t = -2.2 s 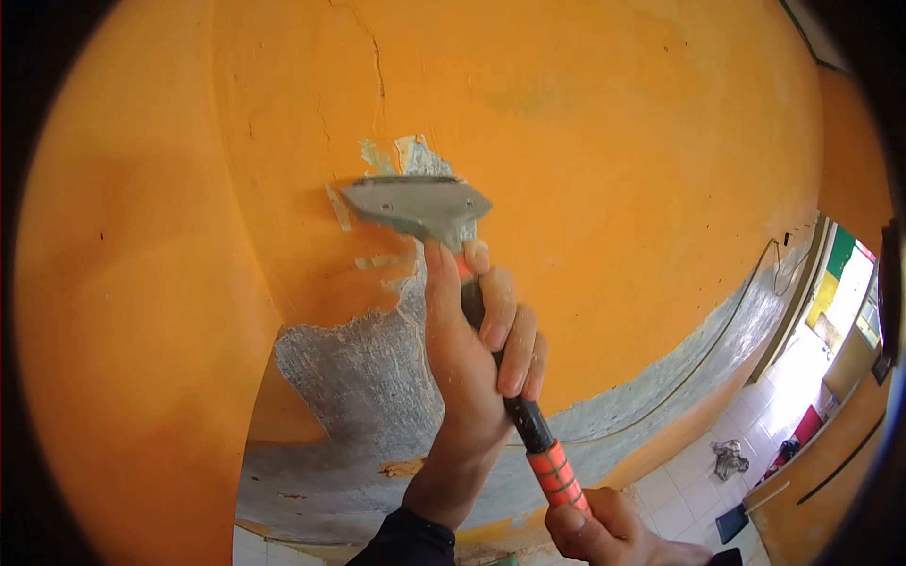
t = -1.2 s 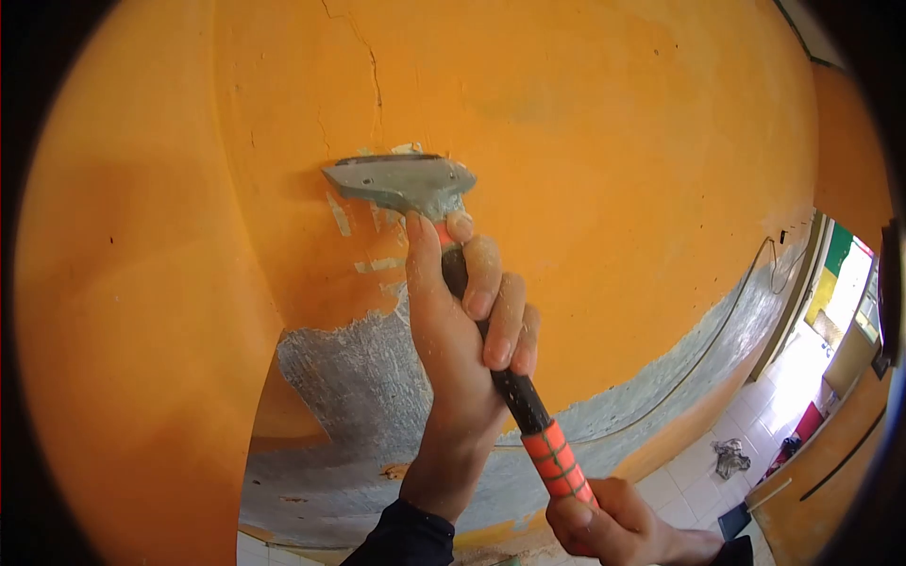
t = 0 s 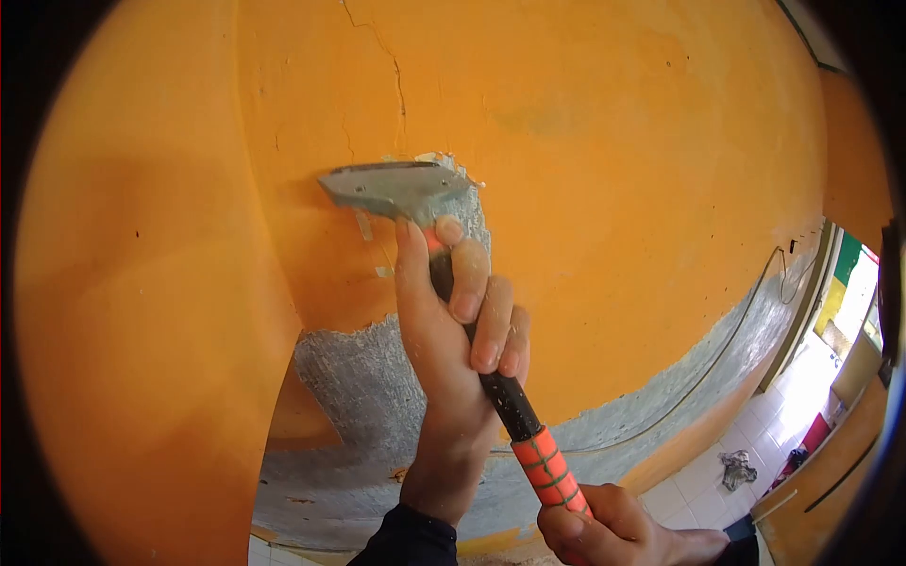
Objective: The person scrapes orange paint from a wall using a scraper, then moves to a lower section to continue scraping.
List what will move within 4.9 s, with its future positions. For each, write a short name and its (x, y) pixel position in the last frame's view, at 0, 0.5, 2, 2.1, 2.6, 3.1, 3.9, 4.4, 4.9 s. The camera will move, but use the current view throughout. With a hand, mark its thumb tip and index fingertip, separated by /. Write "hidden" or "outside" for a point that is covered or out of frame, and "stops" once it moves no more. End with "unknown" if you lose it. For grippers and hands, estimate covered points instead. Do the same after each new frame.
paint scraper with black and orange handle: (446, 287) (457, 282) (474, 295) (473, 284) (475, 284) (479, 289) (480, 453) (484, 490) (487, 498)
left hand: (398, 240)/(456, 240) (408, 226)/(469, 234) (433, 237)/(492, 245) (438, 231)/(494, 240) (424, 223)/(482, 232) (440, 229)/(494, 239) (460, 420)/(497, 432) (475, 462)/(497, 470) (476, 469)/(489, 493)
right hand: (571, 517)/(571, 550) (577, 519)/(574, 556) (576, 518)/(571, 549) (576, 520)/(573, 552) (589, 515)/(583, 558) (597, 521)/(584, 561) (512, 546)/(508, 543) (496, 551)/(500, 532) (500, 558)/(503, 534)

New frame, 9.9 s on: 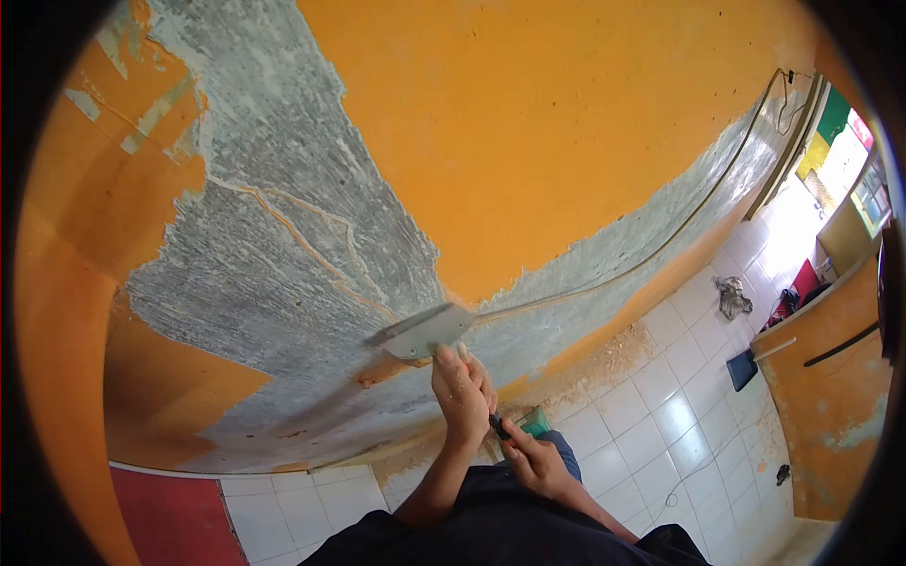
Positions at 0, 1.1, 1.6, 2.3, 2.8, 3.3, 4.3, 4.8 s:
left hand: (436, 351)/(468, 372) (429, 364)/(471, 354) (423, 360)/(466, 355) (430, 362)/(472, 356) (429, 361)/(471, 354) (425, 357)/(469, 350) (425, 354)/(468, 362) (417, 353)/(461, 362)
right hand: (510, 454)/(505, 422) (513, 467)/(511, 435) (515, 466)/(512, 433) (515, 465)/(514, 434) (515, 461)/(513, 429) (517, 462)/(514, 429) (522, 474)/(517, 438) (517, 470)/(512, 433)

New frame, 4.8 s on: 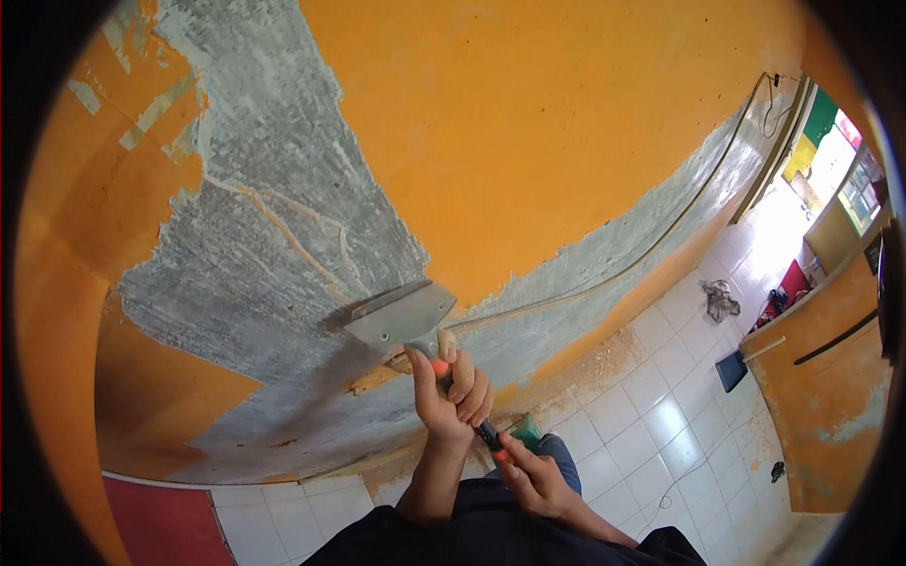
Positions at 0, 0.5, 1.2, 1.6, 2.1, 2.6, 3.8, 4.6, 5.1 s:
paint scraper with black and orange handle: (449, 383) (455, 385) (450, 380) (453, 385) (451, 377) (457, 378) (454, 378) (456, 373) (454, 361)
right hand: (510, 473)/(504, 437) (511, 475)/(506, 439) (503, 471)/(499, 435) (510, 474)/(505, 437) (512, 474)/(508, 434) (517, 470)/(512, 432) (513, 463)/(508, 426) (516, 465)/(512, 429) (525, 459)/(520, 421)

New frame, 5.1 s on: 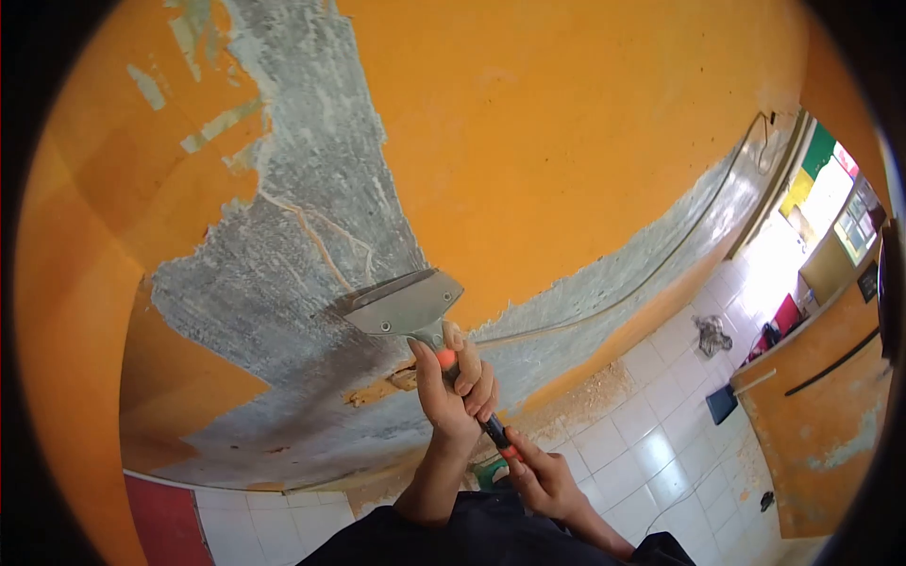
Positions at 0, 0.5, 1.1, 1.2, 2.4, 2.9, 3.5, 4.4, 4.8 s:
paint scraper with black and orange handle: (454, 376) (462, 382) (461, 380) (463, 384) (455, 371) (445, 357) (449, 360) (439, 368) (440, 355)
left hand: (410, 349)/(461, 353) (396, 347)/(465, 348) (397, 339)/(459, 347) (402, 340)/(462, 349) (387, 328)/(449, 333) (367, 309)/(435, 318) (370, 309)/(440, 318) (359, 311)/(429, 320) (357, 299)/(430, 313)
right hand: (515, 472)/(511, 436) (534, 481)/(524, 440) (531, 487)/(528, 451) (530, 490)/(528, 455) (542, 490)/(537, 442) (542, 491)/(538, 440) (541, 502)/(539, 447) (530, 501)/(531, 442) (539, 503)/(533, 451)

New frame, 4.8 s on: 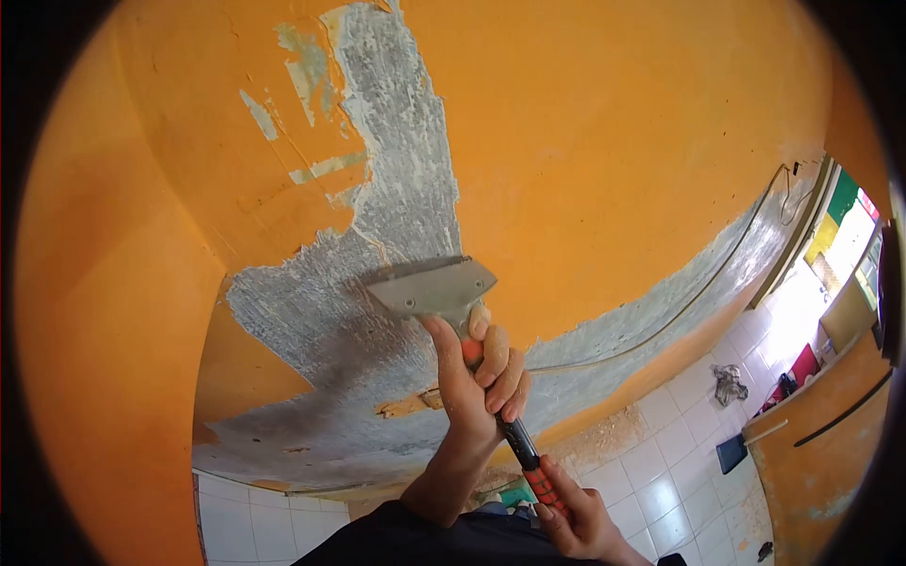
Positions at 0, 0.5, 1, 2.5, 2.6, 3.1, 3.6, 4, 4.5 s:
paint scraper with black and orange handle: (483, 374) (481, 369) (484, 368) (478, 333) (478, 337) (477, 322) (478, 293) (478, 311) (476, 277)
left hand: (423, 322)/(481, 339) (420, 314)/(481, 330) (418, 299)/(483, 316) (403, 271)/(475, 290) (400, 267)/(474, 287) (395, 252)/(476, 272) (393, 225)/(473, 248) (393, 215)/(472, 239) (378, 175)/(469, 194)
right hand: (547, 508)/(547, 462) (540, 507)/(546, 452) (547, 510)/(550, 453) (554, 499)/(556, 435) (554, 505)/(556, 438) (558, 504)/(560, 435) (566, 498)/(573, 422) (573, 506)/(577, 423) (580, 509)/(584, 416)

